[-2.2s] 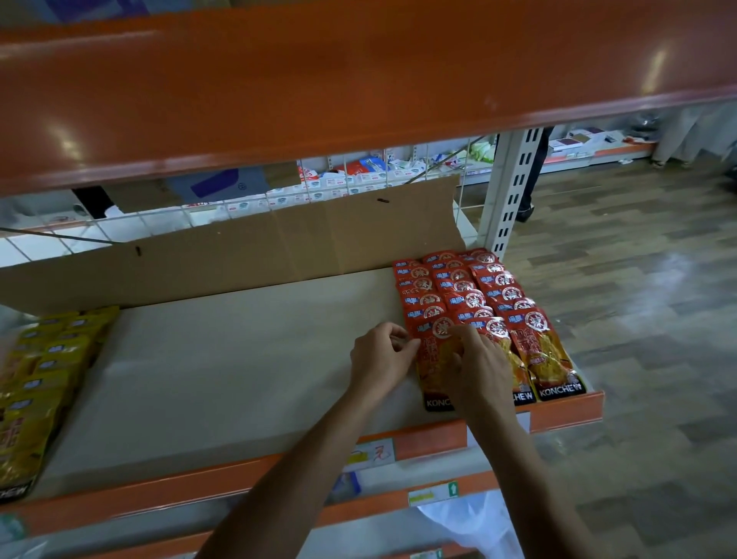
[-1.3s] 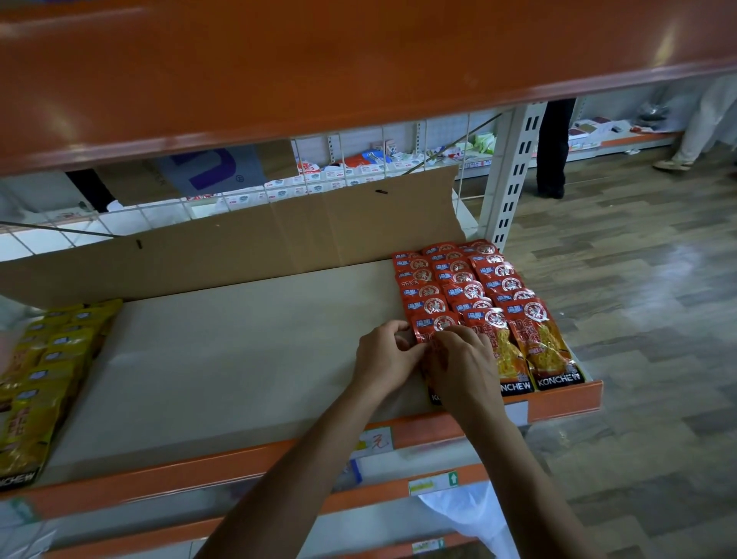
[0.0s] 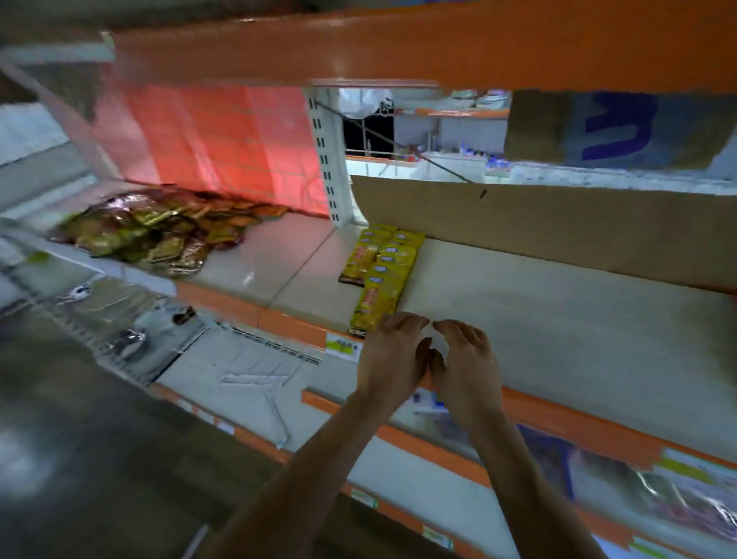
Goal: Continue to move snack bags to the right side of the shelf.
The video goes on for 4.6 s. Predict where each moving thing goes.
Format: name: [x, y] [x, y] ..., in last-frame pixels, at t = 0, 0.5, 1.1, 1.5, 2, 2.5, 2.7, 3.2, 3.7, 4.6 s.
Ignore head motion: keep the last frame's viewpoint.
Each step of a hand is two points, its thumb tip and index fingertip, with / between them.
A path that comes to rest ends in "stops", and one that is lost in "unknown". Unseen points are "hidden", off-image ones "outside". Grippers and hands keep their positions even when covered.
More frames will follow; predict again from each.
red snack bag: hidden [147, 206] [147, 206] [147, 206] [145, 204] [143, 198] [153, 190] [219, 192] [327, 274] [596, 380]
red snack bag: hidden hidden hidden hidden [167, 193] [174, 195] [184, 200] [230, 200] [342, 284] [655, 454]
left hand: [423, 347]/[425, 330] [260, 310]/[255, 291] [188, 254]/[177, 247] [167, 216]/[156, 210] [162, 208]/[136, 203] [147, 214]/[125, 186] [145, 202]/[133, 178] [224, 203]/[226, 193] [320, 246]/[339, 268] [594, 392]/[590, 355]
right hand: [438, 363]/[434, 331] [286, 320]/[284, 297] [221, 248]/[224, 237] [190, 223]/[197, 214] [169, 206]/[170, 197] [170, 200]/[179, 195] [191, 197]/[196, 191] [227, 202]/[237, 193] [335, 282]/[357, 270] [645, 471]/[701, 453]

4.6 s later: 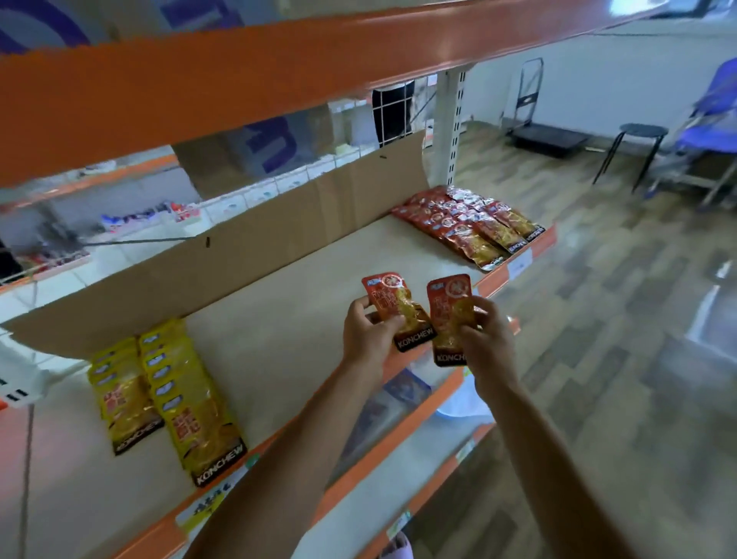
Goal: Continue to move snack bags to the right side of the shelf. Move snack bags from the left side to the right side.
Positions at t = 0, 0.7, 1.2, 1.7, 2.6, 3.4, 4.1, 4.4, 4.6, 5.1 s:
red snack bag: [397, 310] [397, 243] [392, 232] [391, 234] [379, 220] [379, 220] [379, 220] hidden hidden hidden
red snack bag: [451, 319] [443, 239] [443, 209] [433, 205] [414, 223] [410, 228] stops
left hand: [404, 317]/[382, 299] [404, 248]/[380, 221] [398, 237]/[392, 225] [401, 236]/[389, 220] [405, 230]/[389, 229] [403, 230]/[390, 232] [377, 254]/[358, 246] [303, 321]/[280, 324] [232, 407]/[207, 408] outside
right hand: [458, 332]/[461, 300] [448, 239]/[449, 222] [448, 208]/[445, 192] [439, 201]/[435, 188] [433, 213]/[422, 203] [433, 219]/[421, 209] [386, 248]/[371, 235] [319, 320]/[300, 304] [261, 395]/[241, 378] outside

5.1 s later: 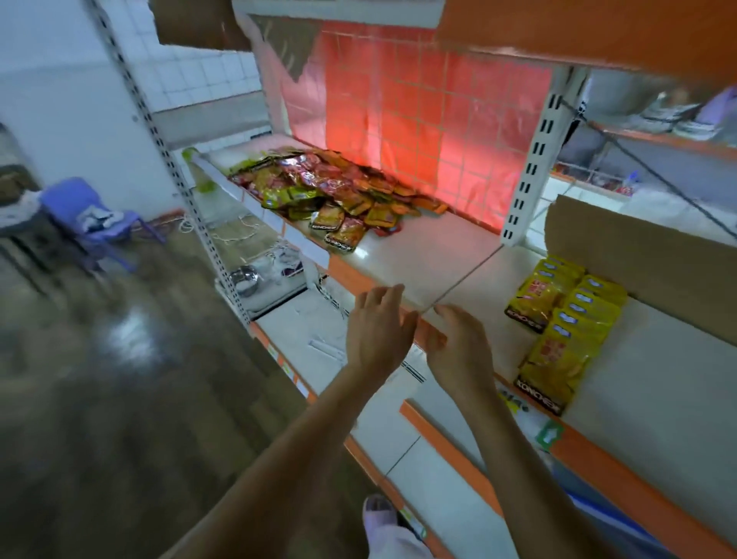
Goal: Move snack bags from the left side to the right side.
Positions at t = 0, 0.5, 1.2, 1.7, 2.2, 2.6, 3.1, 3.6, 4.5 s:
red snack bag: [328, 216] [328, 216] [335, 214] [353, 230] [420, 290] [528, 331] outside outside outside
red snack bag: [348, 232] [348, 232] [356, 239] [390, 247] [464, 309] [575, 363] outside outside outside
left hand: [414, 309]/[399, 282] [345, 230]/[333, 223] [343, 230]/[328, 215] [359, 227]/[356, 234] [413, 292]/[417, 294] [521, 340]/[525, 336] outside outside outside
right hand: [429, 325]/[436, 308] [359, 240]/[361, 235] [349, 241]/[379, 225] [391, 244]/[399, 245] [471, 309]/[474, 303] [594, 376]/[584, 359] outside outside outside

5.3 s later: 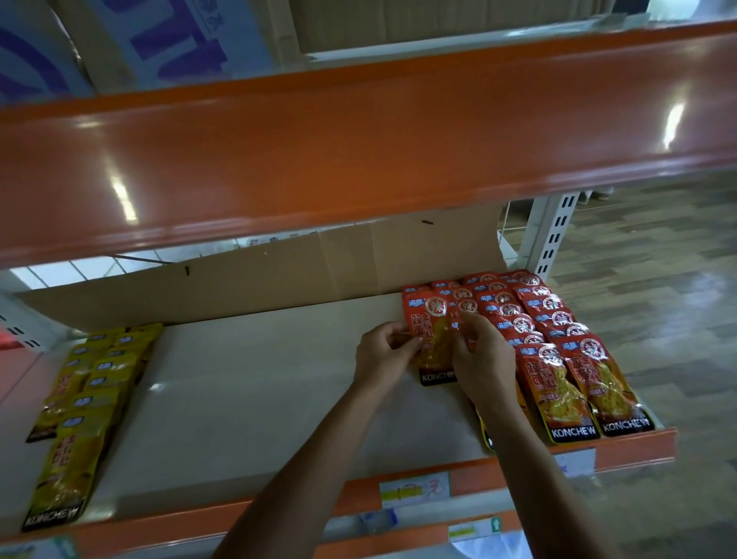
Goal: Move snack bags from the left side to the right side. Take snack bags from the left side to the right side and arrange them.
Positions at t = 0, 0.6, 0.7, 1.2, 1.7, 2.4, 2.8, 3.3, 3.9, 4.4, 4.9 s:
red snack bag: [433, 338] [435, 356] [434, 356] [436, 351] [436, 351] hidden hidden hidden hidden hidden hidden
left hand: [422, 338]/[415, 327] [429, 349]/[414, 341] [428, 349]/[411, 341] [366, 344]/[360, 331] [189, 378]/[183, 364] outside outside outside outside outside outside
right hand: [460, 330]/[461, 310] [460, 344]/[456, 326] [460, 344]/[456, 326] [388, 354]/[384, 330] [207, 382]/[203, 356] outside outside outside outside outside outside

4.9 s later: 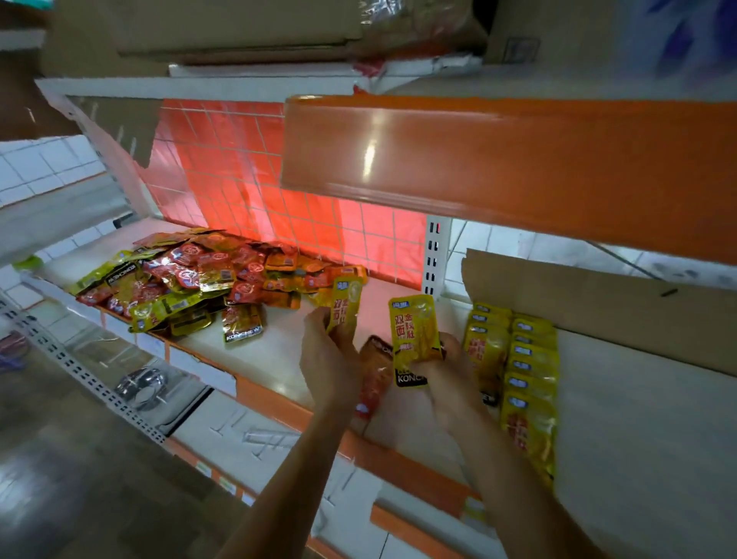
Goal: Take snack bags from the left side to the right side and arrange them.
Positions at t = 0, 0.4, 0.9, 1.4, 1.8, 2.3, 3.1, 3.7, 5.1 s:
yellow snack bag: [343, 307] [431, 341] [477, 376] [476, 380] [479, 363] [482, 341] [482, 341] [482, 341] hidden
yellow snack bag: [415, 339] [488, 350] [560, 359] [537, 359] [488, 370] [474, 396] [476, 384] stops
red snack bag: [373, 376] [373, 376] [373, 376] [373, 376] [373, 376] [373, 376] [363, 381] [359, 361] [540, 382]
yellow snack bag: [332, 301] [332, 301] [332, 301] [332, 301] [332, 301] [332, 301] [332, 301] [336, 309] [449, 400]
left hand: [335, 327]/[326, 310] [428, 343]/[420, 331] [466, 363]/[468, 369] [464, 360]/[452, 365] [488, 349]/[481, 360] [469, 376]/[457, 381] [372, 313]/[367, 301] [347, 327]/[346, 319] [439, 376]/[437, 381]
right hand: [407, 367]/[416, 340] [489, 350]/[484, 360] [560, 368]/[551, 365] [552, 362]/[546, 367] [504, 364]/[497, 360] [520, 381]/[521, 359] [382, 355]/[394, 343] [346, 364]/[372, 348] [540, 397]/[540, 381]

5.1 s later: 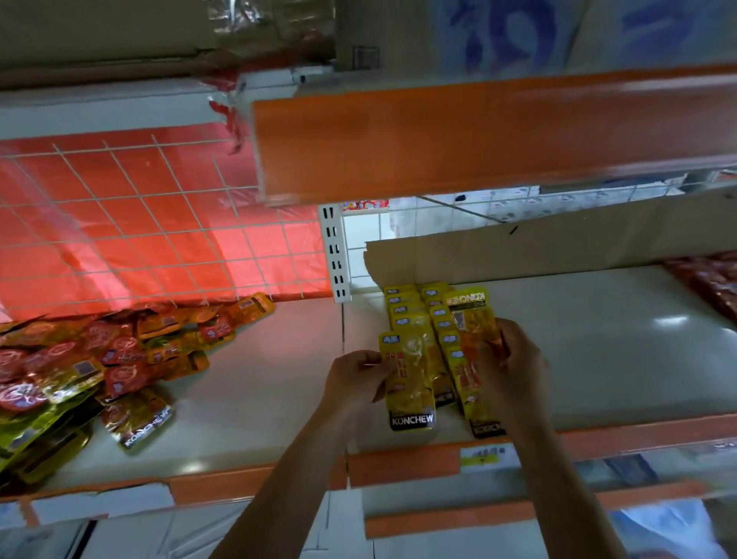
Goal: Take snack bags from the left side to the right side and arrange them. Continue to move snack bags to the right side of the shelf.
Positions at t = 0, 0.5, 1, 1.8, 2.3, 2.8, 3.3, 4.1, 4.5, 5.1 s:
red snack bag: [477, 326] [515, 352] [527, 360] [635, 323] outside outside outside hidden hidden hidden
yellow snack bag: [408, 379] [421, 387] [432, 387] [427, 386] [427, 386] [427, 386] [427, 386] [427, 386] [427, 386] hidden
left hand: [391, 363]/[393, 367] [407, 370]/[404, 368] [427, 355]/[415, 348] [626, 310]/[619, 304] [723, 311]/[722, 318] outside [734, 309]/[720, 311] [529, 411]/[506, 385] [356, 477]/[340, 439] [151, 424]/[132, 411]
right hand: [480, 339]/[474, 326] [533, 358]/[528, 350] [553, 368]/[542, 366] [662, 335]/[656, 319] outside outside outside [541, 413]/[521, 393] [382, 456]/[370, 438] [197, 394]/[180, 377]

